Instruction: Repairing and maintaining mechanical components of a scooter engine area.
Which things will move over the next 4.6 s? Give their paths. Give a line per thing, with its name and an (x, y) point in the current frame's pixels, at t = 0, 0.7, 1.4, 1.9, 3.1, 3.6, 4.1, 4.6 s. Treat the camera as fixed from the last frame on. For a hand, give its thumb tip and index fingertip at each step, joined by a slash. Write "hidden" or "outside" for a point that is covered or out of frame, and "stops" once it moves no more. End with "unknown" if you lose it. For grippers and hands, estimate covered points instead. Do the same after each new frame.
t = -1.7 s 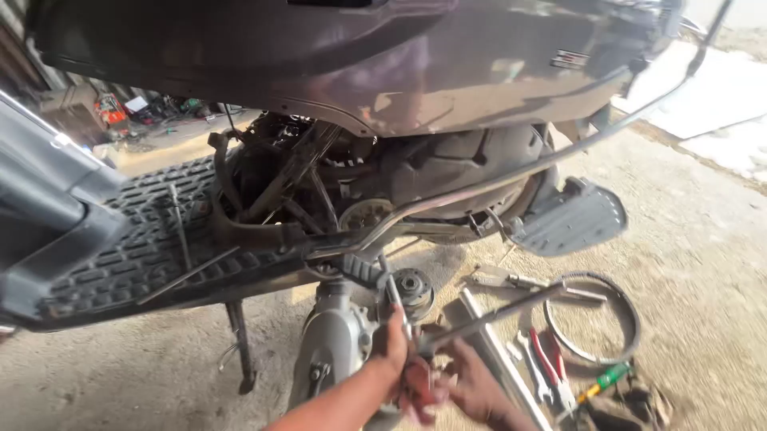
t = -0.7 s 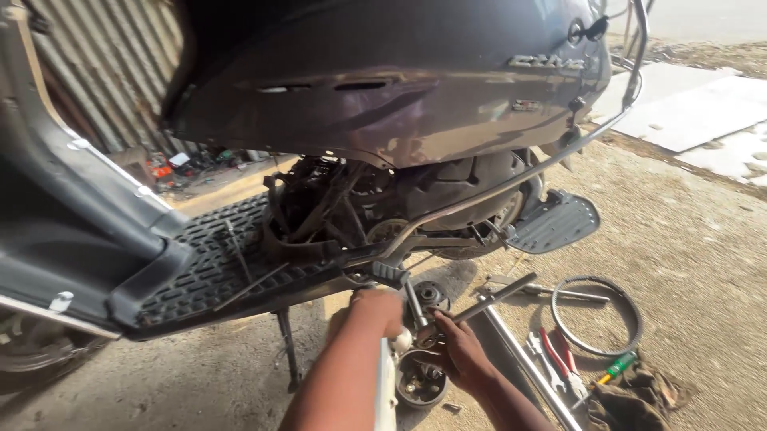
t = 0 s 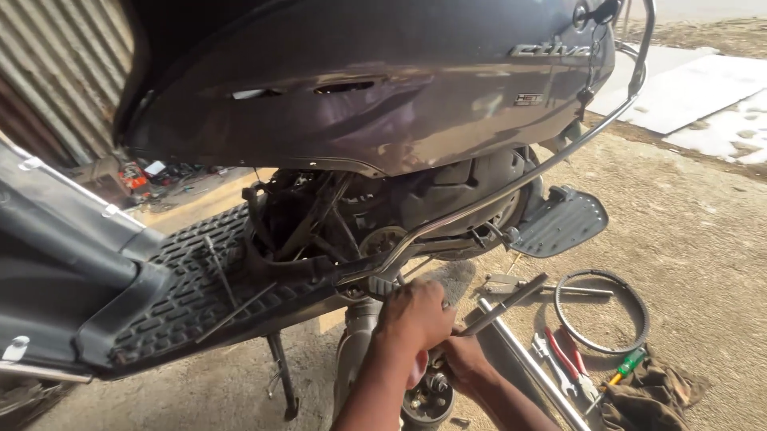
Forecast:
steel socket wrench with sliding handle: (473, 328) (447, 332) (457, 329) (471, 344) (466, 340) (471, 342) (471, 341) (455, 330)
red rag: (418, 365) (367, 363) (408, 359) (409, 355) (411, 357) (409, 358) (410, 356) (406, 353)
left hand: (451, 307)/(434, 299) (391, 287)/(379, 316) (421, 308)/(412, 326) (418, 312)/(415, 324) (419, 306)/(421, 322) (415, 305)/(419, 322) (414, 304)/(417, 320) (412, 301)/(411, 314)
right hand: (425, 342)/(422, 333) (422, 354)/(411, 349) (422, 346)/(420, 349) (433, 339)/(428, 336) (427, 342)/(422, 343) (431, 341)/(430, 341) (435, 336)/(433, 336) (422, 339)/(417, 345)

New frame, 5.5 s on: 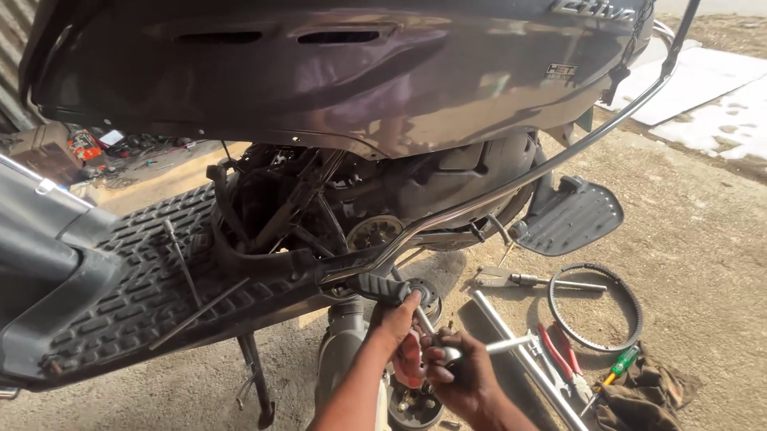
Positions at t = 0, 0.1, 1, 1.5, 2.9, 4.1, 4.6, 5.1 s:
steel socket wrench with sliding handle: (461, 352) (464, 353) (451, 329) (477, 344) (470, 340) (467, 331) (471, 345) (471, 340)
right hand: (447, 337)/(443, 337) (443, 338)/(440, 339) (431, 348)/(422, 350) (441, 340)/(432, 341) (438, 343)/(430, 345) (432, 336)/(423, 340) (445, 333)/(442, 330) (439, 330)/(432, 334)

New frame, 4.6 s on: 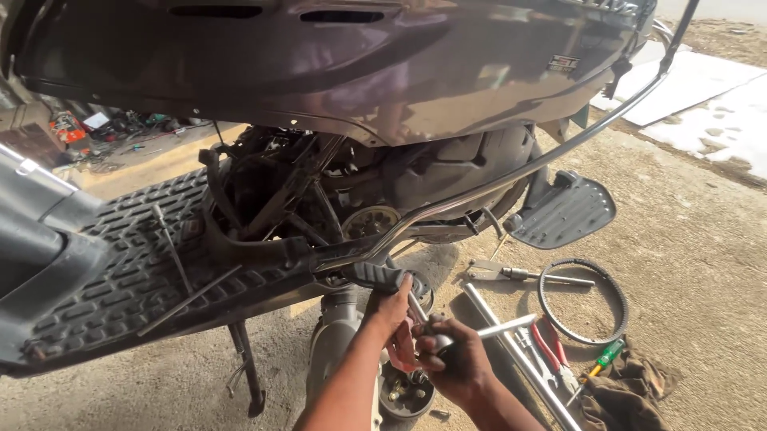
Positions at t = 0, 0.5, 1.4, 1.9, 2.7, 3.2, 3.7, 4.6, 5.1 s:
steel socket wrench with sliding handle: (461, 338) (461, 333) (441, 318) (453, 328) (419, 319) (417, 328) (421, 315) (451, 399) (464, 412)
red rag: (403, 347) (402, 347) (394, 350) (400, 351) (394, 354) (391, 353) (397, 351) (397, 368) hidden
left hand: (408, 275)/(415, 295) (407, 282)/(406, 294) (404, 282)/(401, 294) (407, 280)/(403, 287) (407, 280)/(400, 289) (403, 283)/(402, 288) (410, 274)/(405, 281) (440, 342)/(428, 340) (433, 351)/(413, 336)
right hand: (437, 325)/(434, 322) (431, 322)/(424, 326) (421, 342)/(410, 336) (426, 335)/(415, 335) (418, 341)/(401, 340) (412, 340)/(406, 348) (419, 339)/(410, 337) unknown

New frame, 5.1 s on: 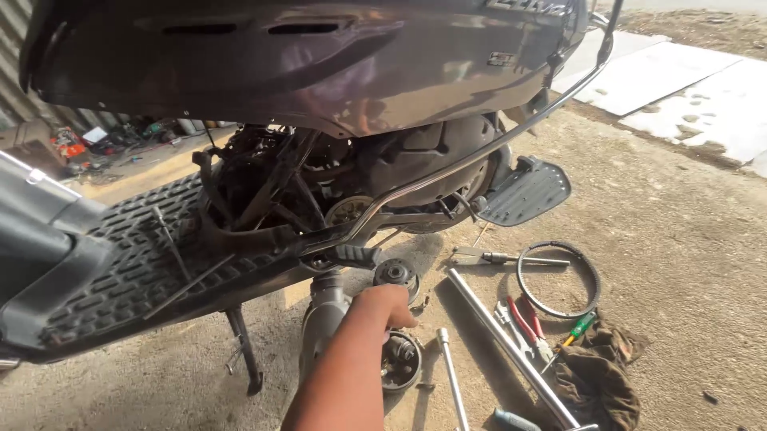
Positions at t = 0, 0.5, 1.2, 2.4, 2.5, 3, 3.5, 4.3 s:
steel socket wrench with sliding handle: (443, 383) (458, 398) (405, 308) stops
left hand: (411, 327)/(394, 316) (393, 314)/(380, 302) (323, 184)/(326, 196) (324, 188)/(321, 199) (323, 189)/(321, 200) (323, 188)/(322, 200) (328, 186)/(327, 197) (331, 179)/(330, 191)

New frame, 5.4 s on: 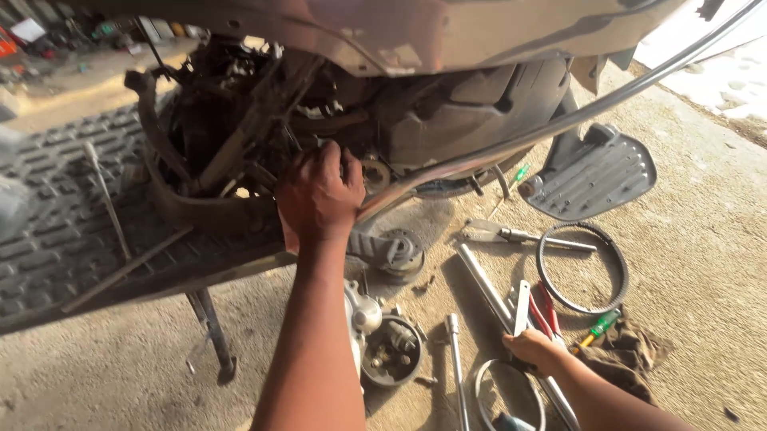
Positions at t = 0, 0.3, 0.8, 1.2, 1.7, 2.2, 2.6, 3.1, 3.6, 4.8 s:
band-type pulley holder tool: (518, 347) (471, 359) (383, 381) (373, 402) stops
toothed finned pulley plate: (374, 176) (374, 176) (374, 176) (374, 176) (374, 176) (374, 176) (374, 176) (374, 176) (376, 177) (426, 343)
small steel nut: hidden hidden hidden (415, 370) (406, 354) hidden hidden hidden hidden hidden
right hand: (501, 334)/(513, 350) (460, 355)/(468, 369) (379, 403)/(393, 411) (432, 325)/(398, 351) (409, 349)/(412, 357) (428, 297)/(422, 309) (382, 219)/(390, 217) (378, 209)/(379, 195) (376, 210)/(375, 200) (426, 344)/(426, 335)

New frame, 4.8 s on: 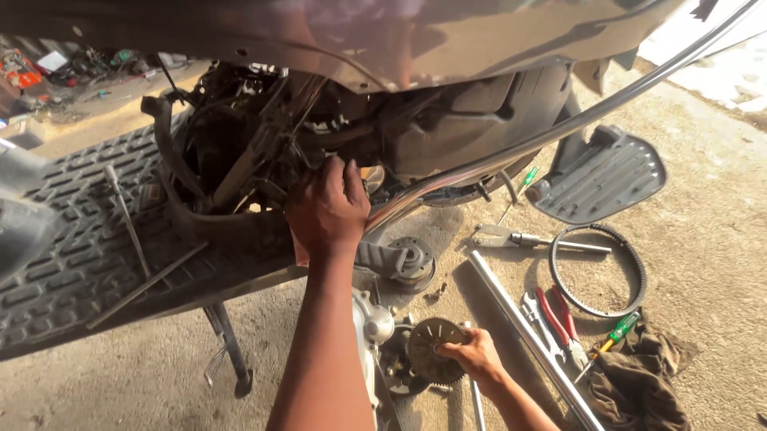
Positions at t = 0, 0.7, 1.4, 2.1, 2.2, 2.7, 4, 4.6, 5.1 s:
toothed finned pulley plate: (437, 350) (409, 365) (411, 352) stops
round metal variator pulley: (373, 178) (373, 178) (373, 178) (377, 184) (379, 186) (382, 194) (381, 193) (394, 214) (484, 346)
right hand: (441, 350)/(440, 341) (411, 347)/(428, 334) (402, 216)/(403, 208) (397, 178)/(391, 172) (384, 189)/(383, 181) (380, 190)/(381, 182) (373, 204)/(369, 191) (400, 239)/(391, 235) (471, 342)/(487, 332)

